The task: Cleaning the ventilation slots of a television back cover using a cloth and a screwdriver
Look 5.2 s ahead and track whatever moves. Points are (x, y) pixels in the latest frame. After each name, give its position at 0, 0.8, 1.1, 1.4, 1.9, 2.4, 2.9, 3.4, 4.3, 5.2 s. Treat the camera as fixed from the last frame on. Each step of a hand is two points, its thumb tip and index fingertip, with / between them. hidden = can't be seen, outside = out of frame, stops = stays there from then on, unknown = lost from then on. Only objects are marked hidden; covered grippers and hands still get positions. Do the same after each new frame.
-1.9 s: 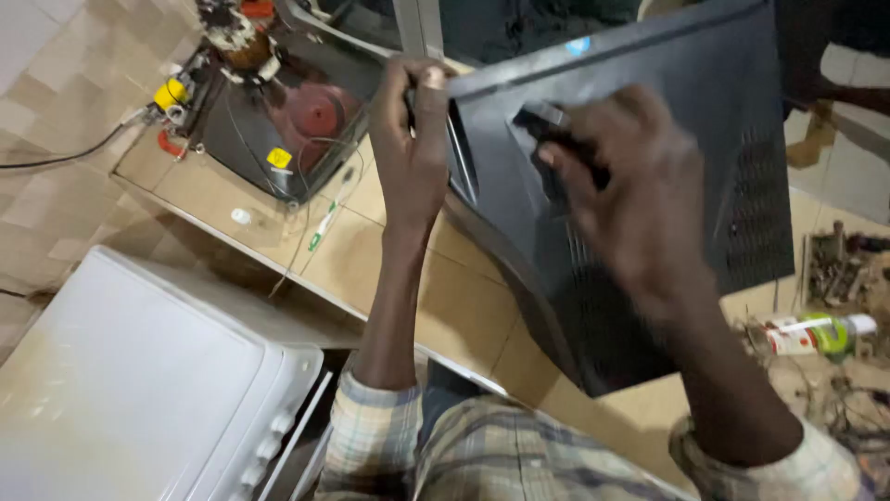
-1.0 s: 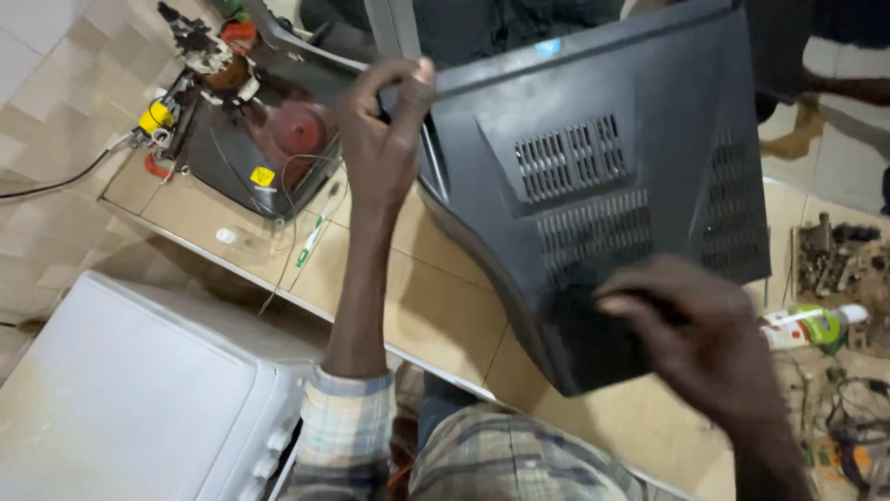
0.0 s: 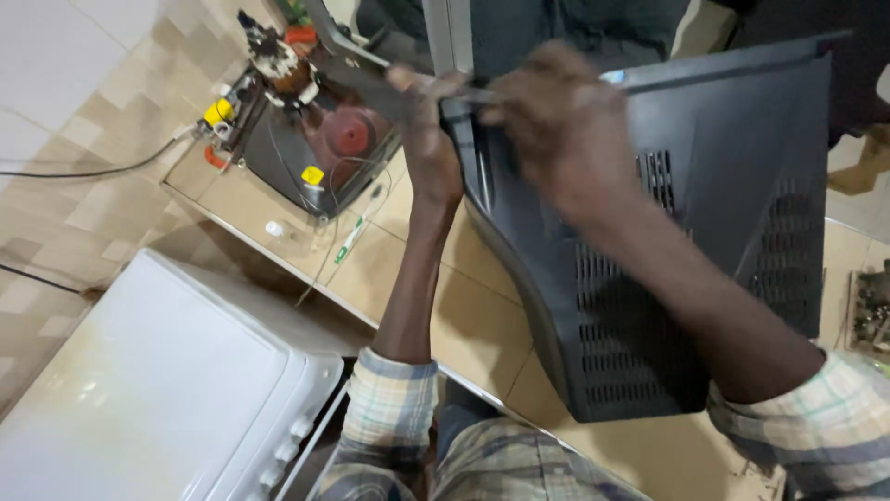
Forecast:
black plastic television back cover: (654, 223) (642, 223) (655, 219) (664, 202) (645, 200) (666, 200) (677, 213) (666, 193) (657, 188) (650, 162)
black cloth: (487, 111) (690, 85) (678, 94) (475, 78) (586, 249) (497, 140) (577, 260) (745, 365) (592, 117) hidden
thin metal screwdriver: (480, 95) (467, 91) (463, 90) (458, 88) (469, 133) (479, 176) (563, 324) (569, 242) (578, 100) hidden
left hand: (410, 92)/(464, 78) (416, 77)/(494, 111) (422, 90)/(507, 101) (427, 90)/(482, 85) (410, 83)/(480, 72) (448, 70)/(475, 111) (477, 99)/(495, 122) (497, 117)/(508, 138) (498, 81)/(499, 101) (562, 18)/(528, 68)
right hand: (519, 101)/(495, 107) (742, 24)/(751, 38) (803, 47)/(757, 58) (468, 94)/(484, 91) (561, 251)/(549, 235) (502, 160)/(505, 147) (580, 280)/(571, 273) (766, 369)/(767, 359) (608, 130)/(605, 111) unknown

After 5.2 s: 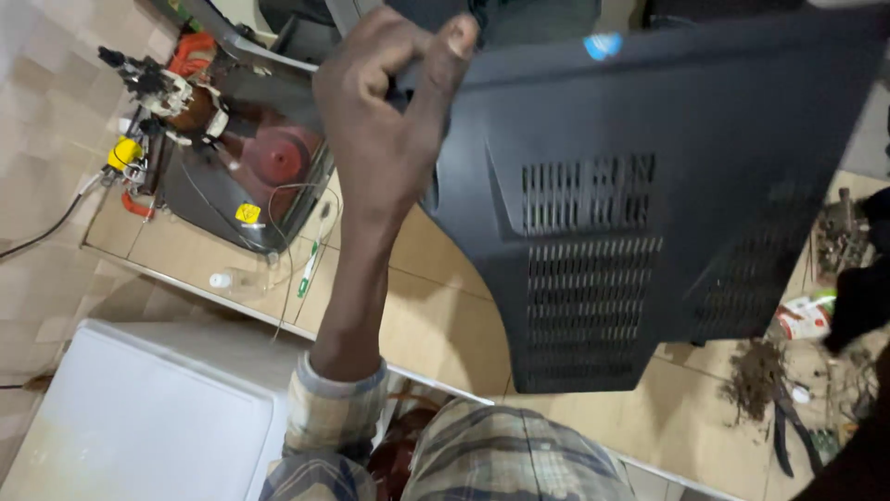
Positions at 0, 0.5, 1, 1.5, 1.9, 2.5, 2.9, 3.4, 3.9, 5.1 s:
black plastic television back cover: (612, 216) (608, 230) (593, 265) (600, 247) (600, 248) (623, 233) (620, 239) (624, 220) (610, 220) (637, 231)
black cloth: hidden hidden (798, 203) (539, 237) (583, 315) (583, 315) (627, 451) (630, 428) hidden (565, 302)
thin metal screwdriver: hidden hidden hidden (580, 292) (668, 309) (776, 330) (758, 322) (830, 279) (830, 301) (622, 318)
left hand: (460, 28)/(433, 94) (402, 48)/(401, 113) (402, 78)/(362, 165) (386, 84)/(394, 141) (419, 97)/(402, 157) unknown

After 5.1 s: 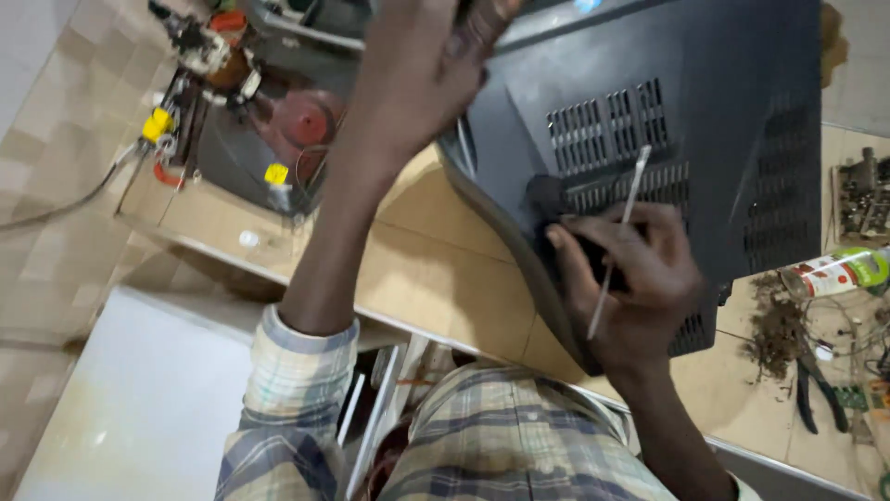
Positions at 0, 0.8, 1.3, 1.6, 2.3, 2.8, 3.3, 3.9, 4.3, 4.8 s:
black plastic television back cover: (633, 164) (638, 186) (636, 176) (622, 168) (620, 183) (614, 174) (635, 159) (608, 152) (599, 161) (602, 161)
black cloth: (563, 216) (491, 130) (703, 250) (620, 180) (600, 196) (665, 167) (732, 160) (702, 160) (693, 12) (683, 17)
thin metal screwdriver: (619, 244) (545, 162) (774, 249) (668, 204) (623, 256) (726, 169) (803, 168) (737, 187) (713, 57) (714, 68)
left hand: (511, 16)/(491, 4) (528, 29)/(483, 42) (528, 11)/(506, 21) (540, 8)/(504, 6) (545, 20)/(523, 9) (546, 14)/(525, 11) (559, 5)/(534, 10) outside outside outside
right hand: (557, 228)/(576, 221) (505, 157)/(521, 147) (731, 217)/(723, 219) (619, 187)/(638, 161) (596, 175)/(614, 172) (667, 192)/(658, 152) (752, 137)/(732, 144) (691, 154)/(698, 148) (685, 25)/(685, 12) (680, 15)/(675, 6)

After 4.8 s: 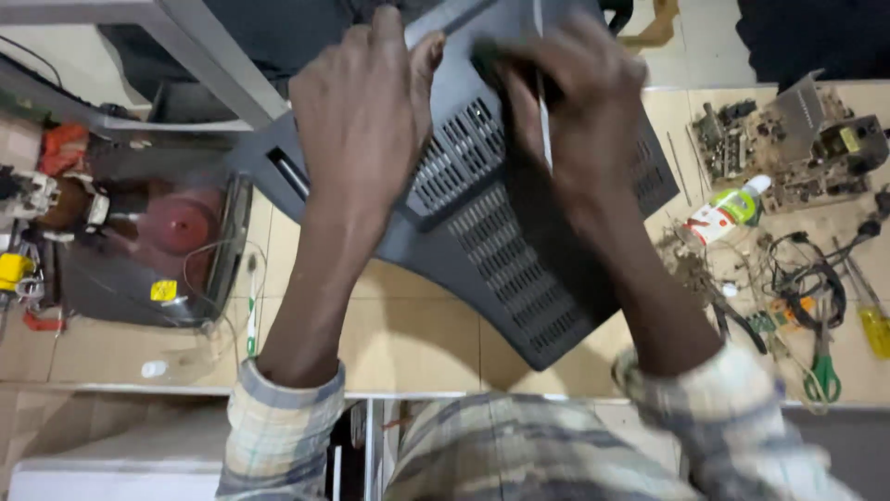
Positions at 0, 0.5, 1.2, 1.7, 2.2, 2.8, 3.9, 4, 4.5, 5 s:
black plastic television back cover: (487, 181) (485, 177) (512, 174) (506, 166) (506, 166) (506, 166) (520, 172) (520, 172) (523, 180) hidden
black cloth: (494, 67) (471, 95) (597, 205) (513, 267) (482, 276) (440, 231) (431, 235) (430, 236) (430, 239) (432, 228)
thin metal screwdriver: (542, 90) (524, 111) (653, 220) (580, 243) (606, 255) (539, 262) (523, 266) (520, 265) (507, 262) (497, 246)
left hand: (435, 27)/(388, 10) (404, 49)/(408, 52) (447, 28)/outside (513, 230)/(502, 202) (479, 244)/(470, 233) (422, 178)/(411, 180) (407, 66)/(376, 98) (407, 68)/(378, 97) (400, 74)/(375, 76) unknown
right hand: (499, 54)/(492, 46) (483, 81)/(475, 75) (605, 190)/(610, 180) (542, 227)/(547, 217) (589, 232)/(603, 211) (507, 239)/(490, 236) (491, 222)/(485, 241) (489, 226)/(485, 236) (484, 232)/(473, 242) (563, 230)/(473, 214)

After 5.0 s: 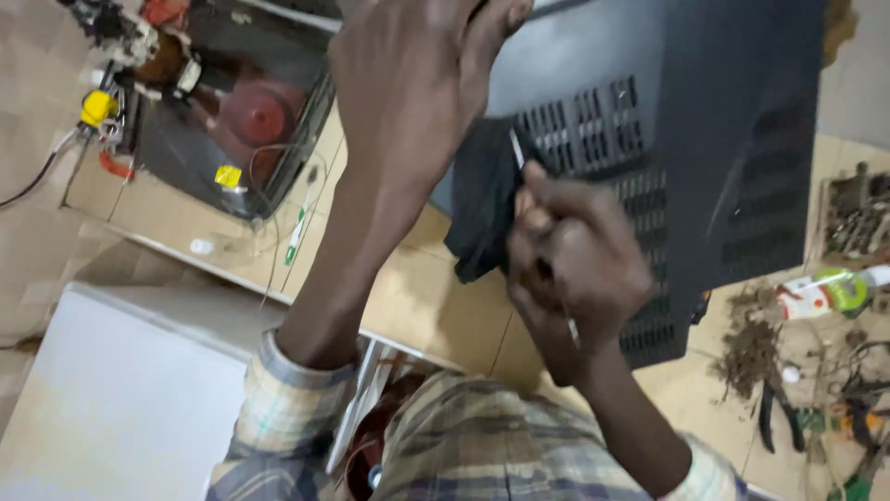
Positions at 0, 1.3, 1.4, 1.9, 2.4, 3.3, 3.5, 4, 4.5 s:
black plastic television back cover: hidden (596, 169) (598, 172) (603, 179) (606, 175) (603, 161) (608, 159) (609, 177) (609, 181)
black cloth: (484, 195) (496, 228) (497, 225) (496, 217) (495, 218) (501, 182) (504, 174) (506, 179) (520, 191)
thin metal screwdriver: (545, 239) (564, 278) (563, 275) (565, 262) (577, 256) (570, 237) (564, 235) (562, 242) (566, 257)
right hand: (626, 250)/(533, 196) (537, 251)/(544, 273) (538, 239)/(540, 264) (544, 226)/(545, 242) (554, 219)/(563, 210) (539, 194)/(543, 222) (542, 201)/(541, 215) (540, 213)/(548, 212) (558, 240)/(543, 223)

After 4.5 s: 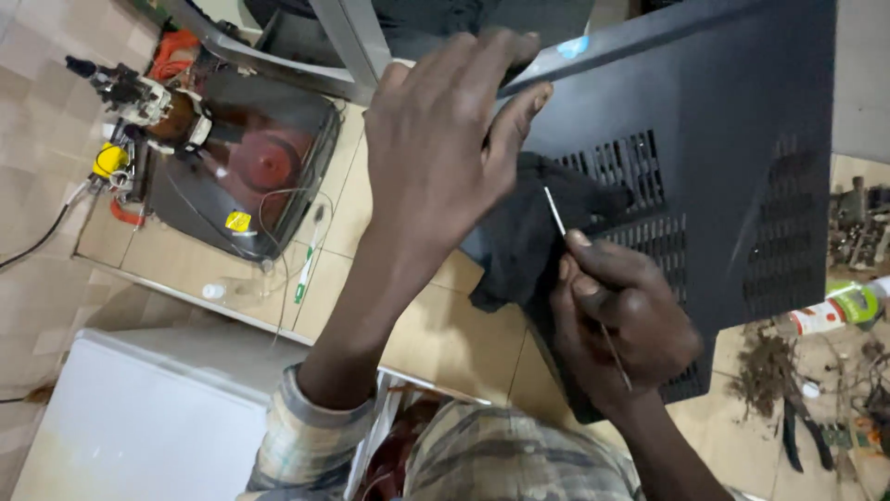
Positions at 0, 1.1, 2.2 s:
black plastic television back cover: (629, 212) (606, 198) (606, 198)
black cloth: (535, 223) (525, 195) (559, 266)
thin metal screwdriver: (588, 288) (766, 333) (827, 323)
left hand: (546, 77)/(531, 42) (534, 200)/(513, 147) (554, 217)/(547, 209)
right hand: (579, 271)/(561, 253) (782, 323)/(741, 290) outside/(819, 321)

